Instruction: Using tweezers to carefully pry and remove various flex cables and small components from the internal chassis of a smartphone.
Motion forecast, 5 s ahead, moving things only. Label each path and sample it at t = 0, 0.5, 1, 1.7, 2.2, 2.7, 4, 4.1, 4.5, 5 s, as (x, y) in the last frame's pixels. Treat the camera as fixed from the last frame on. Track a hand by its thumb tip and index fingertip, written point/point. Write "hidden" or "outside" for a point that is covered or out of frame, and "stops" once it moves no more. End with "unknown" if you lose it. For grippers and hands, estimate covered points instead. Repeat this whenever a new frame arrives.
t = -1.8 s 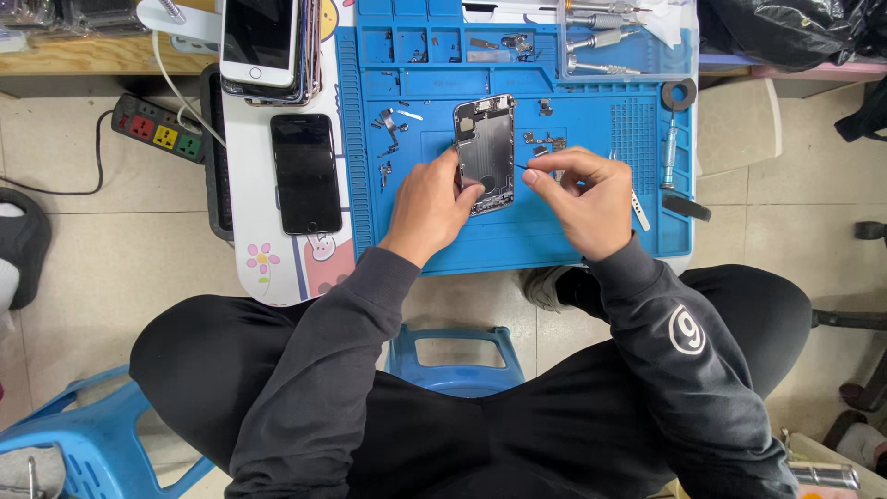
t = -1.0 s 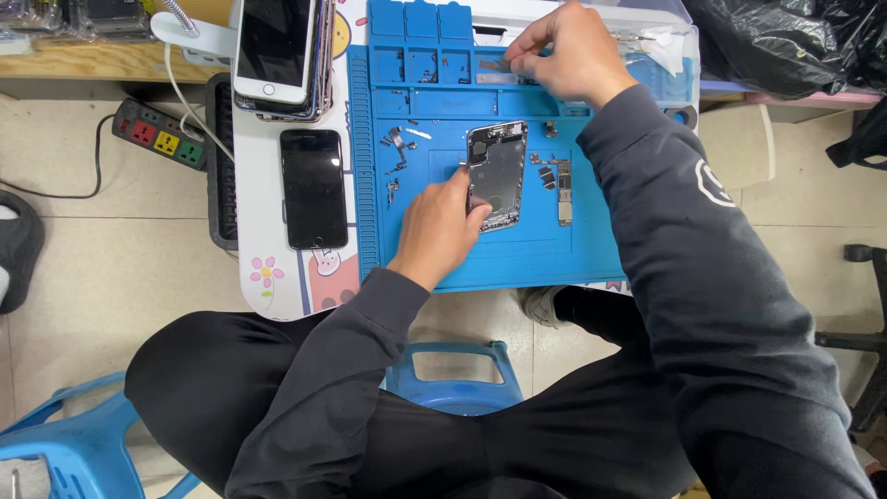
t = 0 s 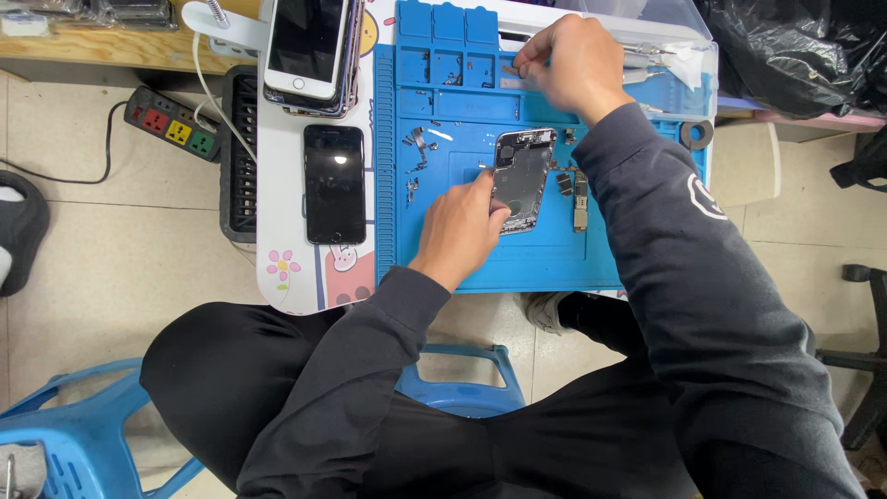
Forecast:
small thin metal blade: hidden hidden (585, 173) (523, 230) (504, 230) (502, 228) hidden hidden hidden hidden
left hand: (504, 211)/(494, 193) (504, 211)/(494, 177) (503, 212)/(490, 175) (499, 207)/(488, 198) (500, 206)/(490, 198) (499, 205)/(488, 187) stops
right hand: (531, 68)/(522, 68) (530, 56)/(523, 64) (594, 170)/(593, 163) (539, 228)/(534, 231) (517, 234)/(511, 234) stops

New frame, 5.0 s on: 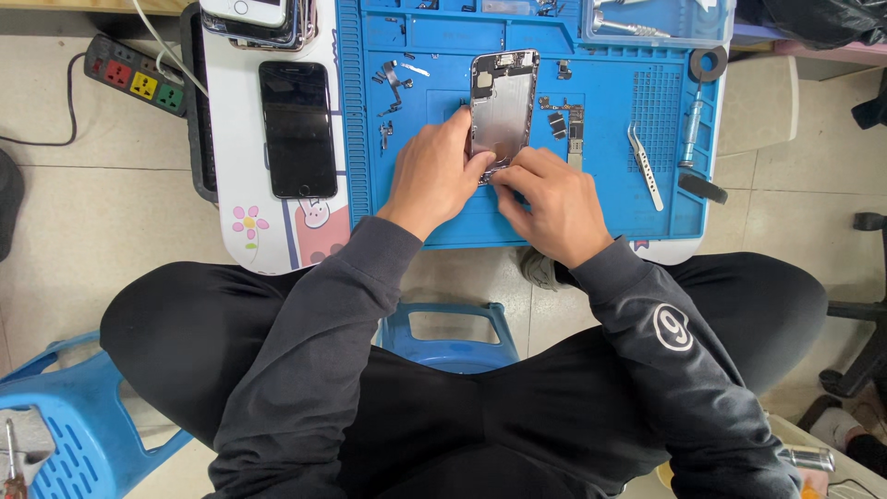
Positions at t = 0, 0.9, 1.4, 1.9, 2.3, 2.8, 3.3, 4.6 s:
right hand: (501, 180)/(498, 186) (504, 180)/(504, 185) (507, 175)/(509, 184) (505, 175)/(515, 187) (515, 175)/(521, 182) (516, 175)/(519, 180) (523, 173)/(521, 178) (520, 178)/(514, 181)

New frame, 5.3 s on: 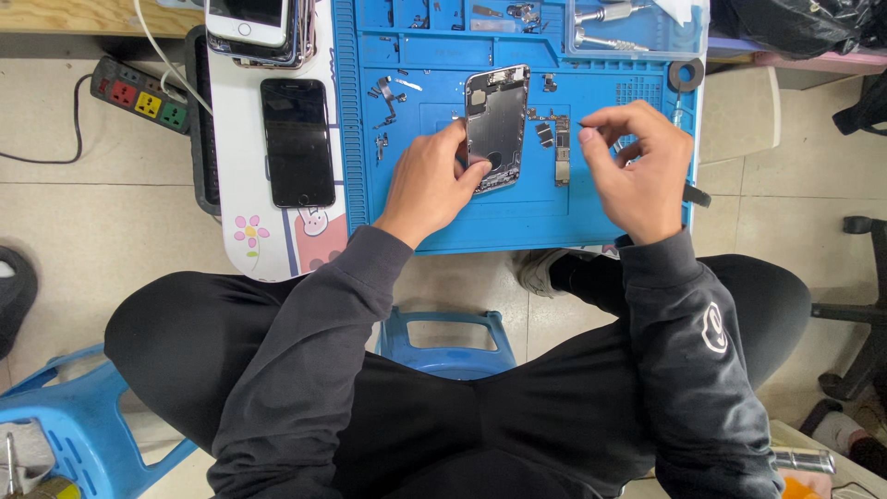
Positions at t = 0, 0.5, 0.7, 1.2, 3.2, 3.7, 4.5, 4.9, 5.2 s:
open silver smartphone chassis: (495, 129) (485, 126) (487, 128) (467, 137) (483, 209) (472, 183) (506, 199) stops
yellow spray can: hidden hidden hidden hidden outside outside (503, 322) (634, 232) (647, 202)
small thin metal blade: (578, 125) (602, 127) (598, 138) stops
left hand: (487, 162)/(475, 152) (501, 161)/(480, 160) (495, 168)/(478, 165) (497, 162)/(483, 148) outside unknown
right hand: (589, 126)/(583, 124) (617, 137)/(615, 134) (617, 144)/(610, 140) (529, 164)/(522, 179) (515, 177)/(522, 208) (493, 179)/(516, 142) (534, 321)/(513, 194) (635, 240)/(637, 161) (687, 207)/(684, 121)

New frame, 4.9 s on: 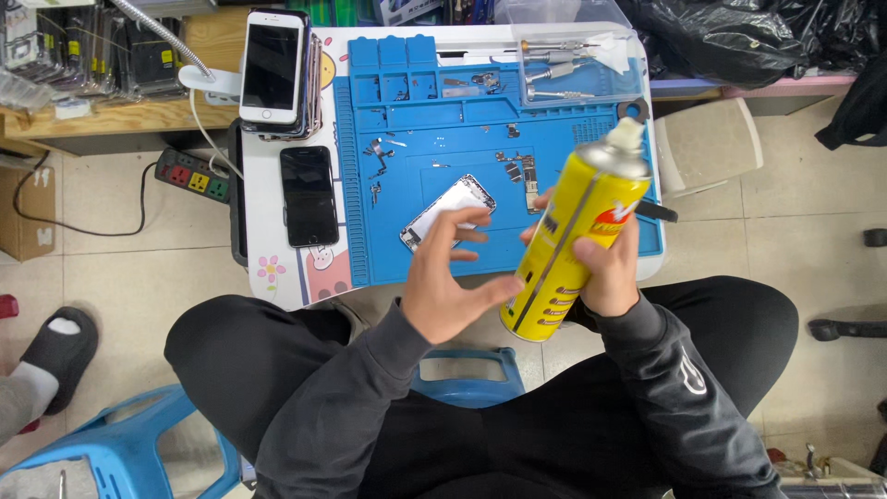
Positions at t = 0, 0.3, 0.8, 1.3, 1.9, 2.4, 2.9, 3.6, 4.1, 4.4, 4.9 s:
yellow spray can: (572, 238) (580, 213) (647, 229) (531, 283) (514, 295) (510, 291) (535, 266) (514, 297) (514, 298) (523, 293) (524, 293)
left hand: (524, 292)/(485, 210) (552, 323)/(523, 249) (454, 252)/(435, 212) (437, 270)/(414, 222) (421, 260)/(407, 216) (421, 259)/(403, 216) (434, 248)/(428, 215) (427, 242)/(425, 212) stops
right hand: (571, 243)/(569, 182) (609, 213)/(602, 148) (717, 198)/(739, 119) (524, 242)/(539, 173) (476, 265)/(484, 208) (477, 255)/(488, 202) (527, 214)/(551, 165) (477, 256)/(489, 207) (477, 259)/(487, 211) (488, 246)/(501, 202) (486, 244)/(498, 202)

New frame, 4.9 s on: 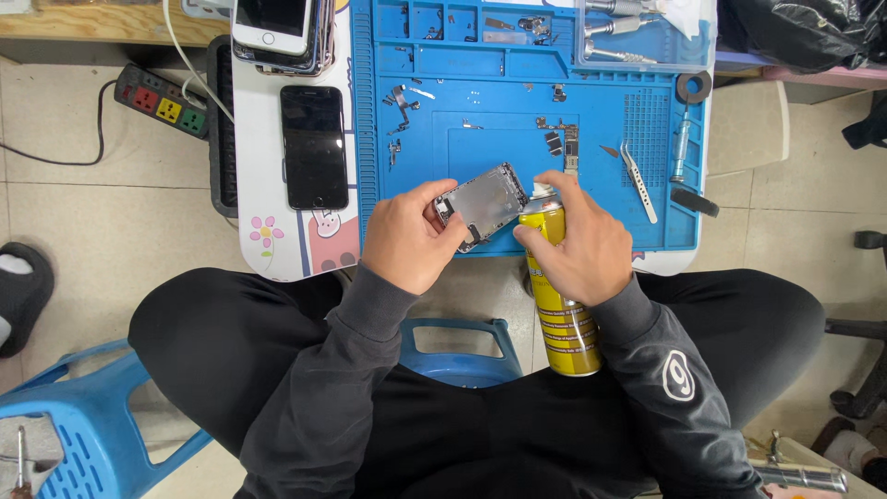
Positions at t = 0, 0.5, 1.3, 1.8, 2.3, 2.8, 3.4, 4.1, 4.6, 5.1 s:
yellow spray can: (560, 286) (559, 283) (559, 281) (571, 302) (575, 301) (566, 300) (560, 298) (593, 260) (582, 284) (163, 482)
left hand: (453, 217)/(455, 185) (451, 216)/(452, 186) (449, 216)/(451, 184) (450, 216)/(453, 185) (450, 215)/(453, 184) (447, 216)/(450, 185) (445, 215)/(450, 183) (439, 203)/(431, 174) (529, 268)/(498, 176) (303, 443)/(171, 380)
right hand: (522, 227)/(540, 178) (524, 226)/(543, 175) (526, 229)/(548, 173) (532, 250)/(547, 198) (534, 248)/(549, 196) (528, 250)/(543, 195) (525, 250)/(541, 191) (614, 225)/(673, 147) (580, 263)/(680, 152) (579, 327)/(592, 189)

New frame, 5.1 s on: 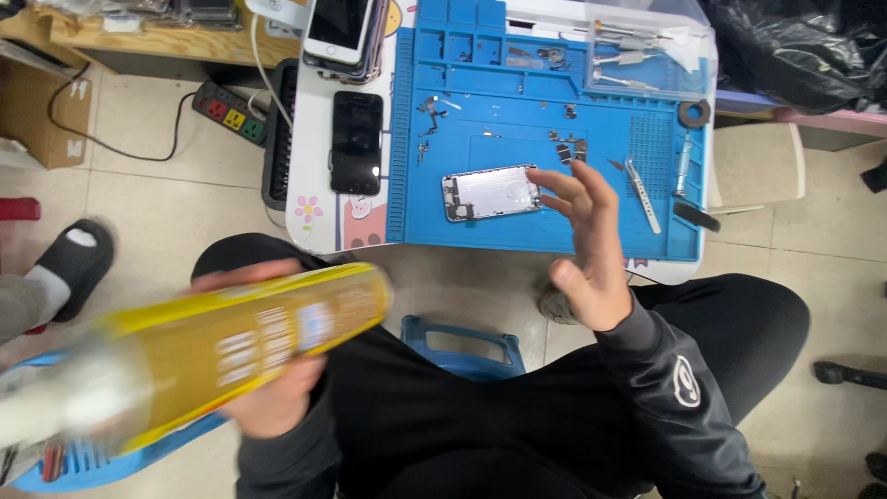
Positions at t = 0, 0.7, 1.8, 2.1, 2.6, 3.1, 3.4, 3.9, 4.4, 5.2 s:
yellow spray can: (215, 353) (42, 482) (109, 412) hidden hidden hidden hidden hidden hidden hidden
left hand: (321, 357)/(230, 283) (46, 437)/outside (198, 354)/(175, 363) (400, 272)/(393, 278) (489, 235)/(474, 167) (481, 219)/(474, 174) (477, 220)/(472, 175) (477, 220)/(477, 173) (521, 234)/(523, 185) (520, 232)/(514, 189)
right hand: (558, 269)/(577, 162) (567, 206)/(557, 177) (679, 141)/(668, 143) (746, 99)/(744, 110) (720, 149)/(718, 157) (632, 164)/(632, 161) (620, 170)/(623, 167) (621, 166)/(623, 162) (618, 164)/(625, 163) (609, 164)/(612, 169)

